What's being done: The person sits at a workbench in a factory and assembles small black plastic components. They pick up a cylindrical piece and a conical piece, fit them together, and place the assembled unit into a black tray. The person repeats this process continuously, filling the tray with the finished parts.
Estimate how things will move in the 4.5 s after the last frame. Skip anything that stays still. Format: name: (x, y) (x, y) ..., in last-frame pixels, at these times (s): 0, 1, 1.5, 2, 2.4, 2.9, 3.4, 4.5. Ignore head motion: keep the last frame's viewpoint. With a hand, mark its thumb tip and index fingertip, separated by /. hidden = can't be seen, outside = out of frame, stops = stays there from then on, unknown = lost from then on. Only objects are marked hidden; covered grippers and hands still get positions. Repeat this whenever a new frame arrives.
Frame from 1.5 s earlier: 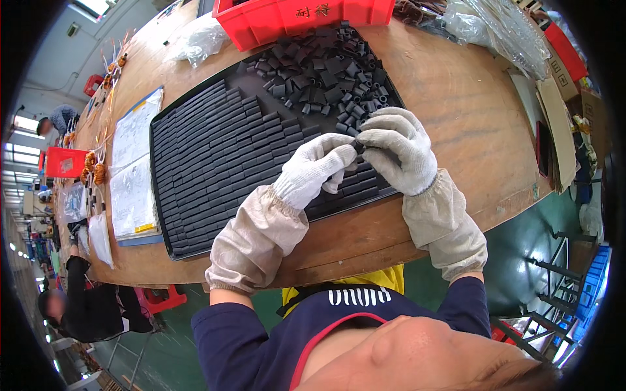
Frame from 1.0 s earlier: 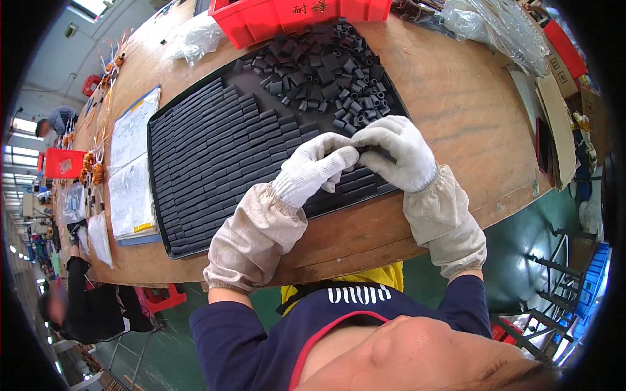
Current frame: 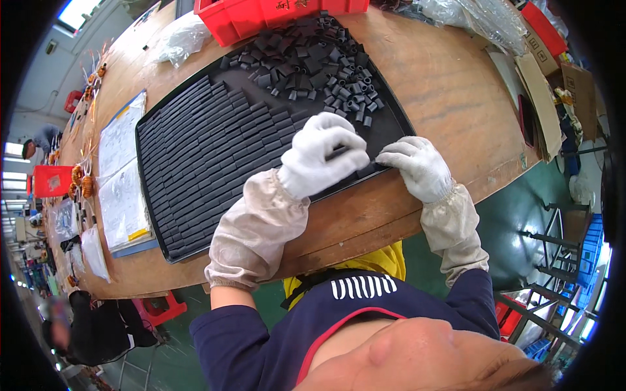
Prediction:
short black plastic cylinder: hidden (376, 126) (360, 142) (360, 145) (364, 140) (360, 141) hidden hidden
left hand: (362, 162)/(360, 150) (349, 148)/(352, 138) (350, 151)/(352, 138) (356, 156)/(357, 144) (353, 152)/(353, 139) (355, 151)/(354, 140) (354, 144)/(350, 129) (356, 175)/(338, 166)
right hand: (399, 165)/(385, 159) (371, 135)/(371, 119) (365, 148)/(360, 136) (371, 148)/(363, 132) (370, 147)/(364, 134) (368, 149)/(366, 137) (385, 142)/(376, 127) (399, 124)/(380, 101)

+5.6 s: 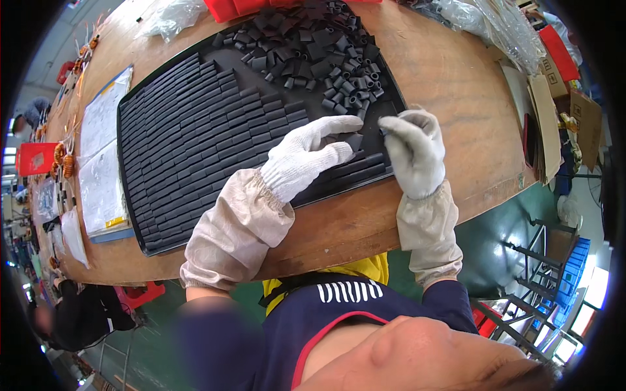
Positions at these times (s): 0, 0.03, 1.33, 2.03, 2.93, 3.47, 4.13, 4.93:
flat black plastic sleeve: (354, 143) (355, 143) hidden (357, 150) (359, 150) (346, 151) (373, 148) hidden
left hand: (350, 152)/(358, 126) (350, 152)/(358, 127) (358, 165)/(358, 146) (353, 162)/(356, 145) (357, 162)/(357, 146) (359, 161)/(357, 146) (349, 145)/(353, 133) (344, 131)/(349, 123)
right hand: (387, 137)/(386, 122) (381, 142)/(380, 128) (375, 153)/(369, 146) (370, 159)/(369, 144) (374, 158)/(374, 131) (369, 158)/(364, 139) (404, 122)/(401, 111) (409, 154)/(411, 146)

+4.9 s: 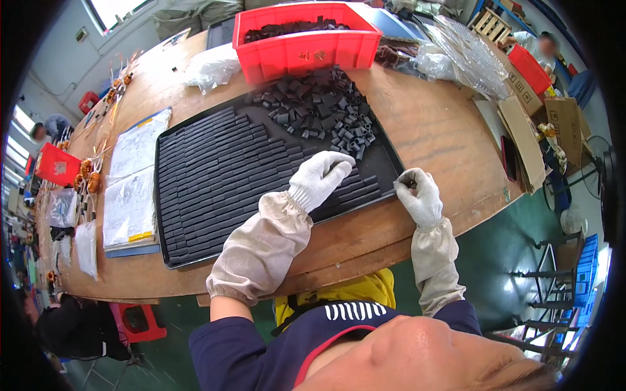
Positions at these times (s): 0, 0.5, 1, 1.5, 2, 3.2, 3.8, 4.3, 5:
flat black plastic sleeve: hidden hidden hidden (332, 142) (355, 162) (362, 159) hidden hidden hidden
left hand: (347, 167)/(350, 163) (325, 130)/(326, 117) (313, 96)/(315, 78) (321, 133)/(334, 128) (344, 148)/(359, 146) (360, 162)/(359, 159) (333, 146)/(332, 135) (327, 163)/(324, 154) (334, 137)/(353, 161)
right hand: (399, 184)/(400, 178) (373, 127)/(367, 124) (367, 136)/(363, 132) (366, 146)/(368, 130) (370, 161)/(366, 151) (374, 160)/(377, 149) (372, 152)/(369, 142) (369, 163)/(357, 154) (369, 156)/(357, 146)

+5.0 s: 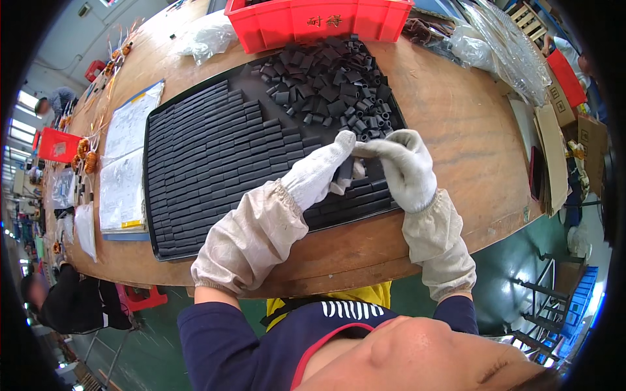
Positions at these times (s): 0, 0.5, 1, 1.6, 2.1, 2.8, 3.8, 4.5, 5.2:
flat black plastic sleeve: (345, 168) (358, 162) (371, 156) (368, 155) hidden hidden hidden hidden hidden
left hand: (342, 129)/(364, 157) (367, 157)/(373, 162) (366, 161)/(367, 156) (367, 162)/(365, 156) (288, 100)/(288, 86) (269, 82)/(297, 91) (369, 172)/(367, 162) (337, 151)/(346, 145) (334, 163)/(339, 146)
right hand: (383, 156)/(370, 143) (376, 170)/(376, 155) (384, 159)/(389, 133) (377, 164)/(374, 148) (370, 151)/(375, 135) (368, 151)/(371, 139) (375, 171)/(373, 161) (400, 112)/(396, 96) (351, 160)/(354, 151)

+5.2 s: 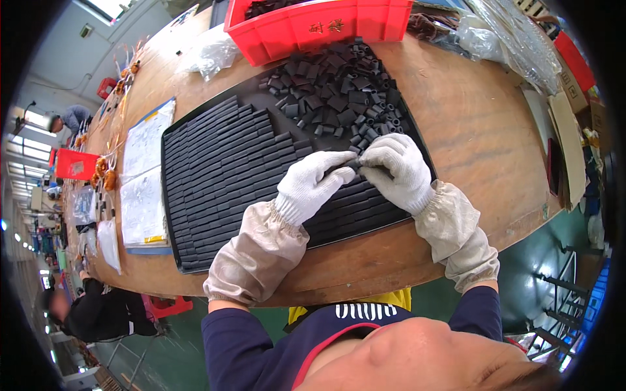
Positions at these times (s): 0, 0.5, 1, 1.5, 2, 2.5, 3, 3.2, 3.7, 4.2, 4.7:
flat black plastic sleeve: hidden hidden hidden hidden hidden (323, 119) (337, 136) (347, 143) (354, 152) (360, 159) (363, 165)
left hand: (348, 174)/(351, 156) (260, 103)/(255, 92) (242, 105)/(241, 96) (246, 89)/(247, 76) (244, 75)/(242, 71) (309, 125)/(322, 112) (324, 136)/(342, 134) (335, 142)/(350, 141) (358, 171)/(359, 161) (359, 172)/(358, 161) (361, 173)/(361, 165)
right hand: (364, 170)/(367, 162) (368, 159)/(367, 147) (365, 160)/(364, 152) (363, 161)/(363, 153) (361, 162)/(362, 154) (389, 132)/(392, 119) (382, 158)/(382, 144) (381, 159)/(381, 146) (372, 166)/(368, 154) (373, 165)/(381, 151) (367, 167)/(375, 159)

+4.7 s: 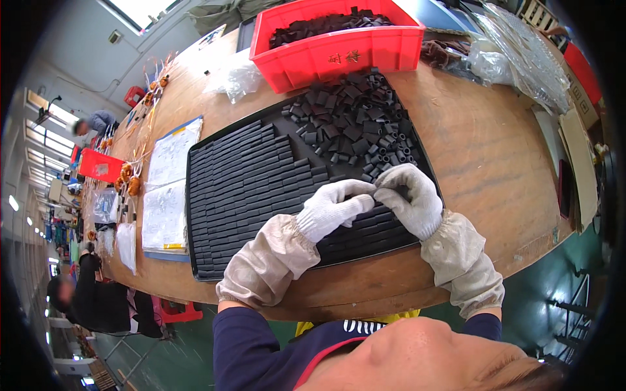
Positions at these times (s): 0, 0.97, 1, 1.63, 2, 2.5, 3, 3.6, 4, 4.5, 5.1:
left hand: (371, 199)/(372, 191) (269, 125)/(268, 118) (269, 126)/(269, 119) (313, 92)/(322, 83) (314, 100)/(329, 95) (323, 80)/(332, 73) (331, 98)/(348, 95) (302, 87)/(304, 84) (318, 96)/(317, 90) stops
right hand: (376, 193)/(384, 186) (396, 189)/(392, 181) (396, 189)/(393, 181) (380, 72)/(380, 63) (377, 78)/(378, 67) (365, 78)/(368, 71) (376, 90)/(357, 88) (347, 66)/(342, 62) (327, 86)/(327, 83) (325, 91)/(327, 86) (326, 78)/(327, 76)

